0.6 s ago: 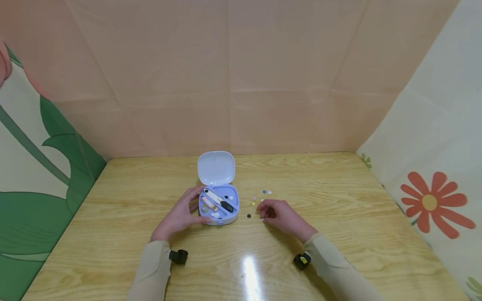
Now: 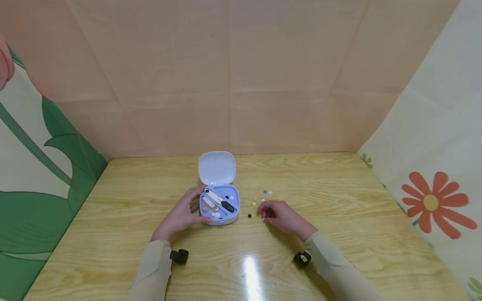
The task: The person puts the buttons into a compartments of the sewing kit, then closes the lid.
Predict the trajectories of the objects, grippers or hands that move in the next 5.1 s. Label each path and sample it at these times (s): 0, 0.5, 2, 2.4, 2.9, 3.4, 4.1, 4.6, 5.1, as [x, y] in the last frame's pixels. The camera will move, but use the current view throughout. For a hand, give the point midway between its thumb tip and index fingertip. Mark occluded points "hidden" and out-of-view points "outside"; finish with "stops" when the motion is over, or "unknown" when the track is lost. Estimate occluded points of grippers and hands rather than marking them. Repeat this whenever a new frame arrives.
white button: [263, 220] hidden [262, 220] [261, 215] [257, 206] [252, 196] [237, 193] hidden hidden
right hand: [270, 218] [269, 218] [270, 217] [270, 212] [265, 202] [260, 193] [245, 190] [240, 191] [239, 191]

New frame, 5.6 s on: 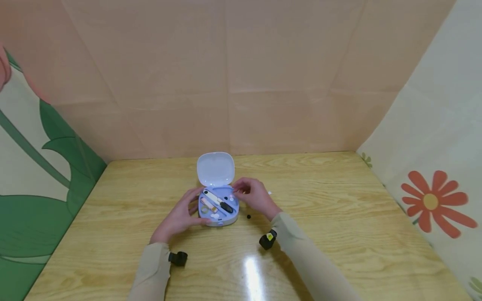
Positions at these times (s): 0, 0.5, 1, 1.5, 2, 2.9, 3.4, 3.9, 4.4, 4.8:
right hand: [242, 192] [250, 192] [258, 192] [272, 189] [281, 188] [281, 189] [280, 191] stops

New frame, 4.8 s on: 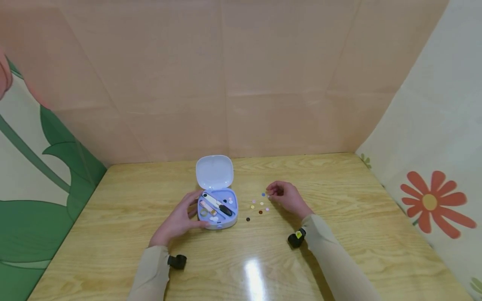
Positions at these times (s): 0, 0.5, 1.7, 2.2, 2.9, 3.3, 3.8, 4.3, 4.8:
white button: [268, 196] [270, 194] [265, 193] [259, 191] [250, 191] [244, 192] [238, 194] [235, 198] [232, 200]
right hand: [277, 195] [281, 192] [274, 188] [268, 187] [259, 186] [253, 187] [247, 190] [243, 193] [241, 195]

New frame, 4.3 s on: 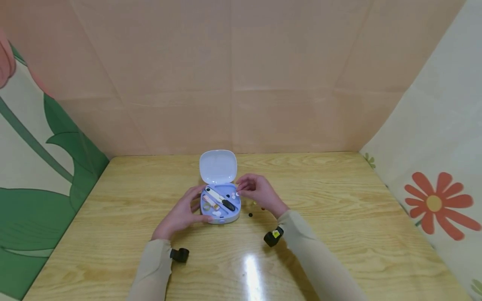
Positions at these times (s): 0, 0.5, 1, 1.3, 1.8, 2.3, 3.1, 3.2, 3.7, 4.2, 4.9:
right hand: [246, 189] [243, 191] [242, 193] [241, 193] [241, 194] [240, 194] [243, 193] [244, 192] [249, 193] [256, 189] [272, 187]

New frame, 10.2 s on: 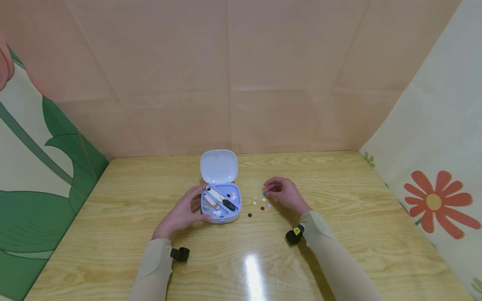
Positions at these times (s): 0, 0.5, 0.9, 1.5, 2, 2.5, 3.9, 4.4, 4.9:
blue button: [266, 193] [266, 193] [264, 190] [253, 187] [242, 186] [236, 189] hidden hidden hidden
right hand: [274, 191] [275, 189] [273, 188] [262, 184] [250, 184] [244, 187] [248, 192] [256, 191] [264, 193]

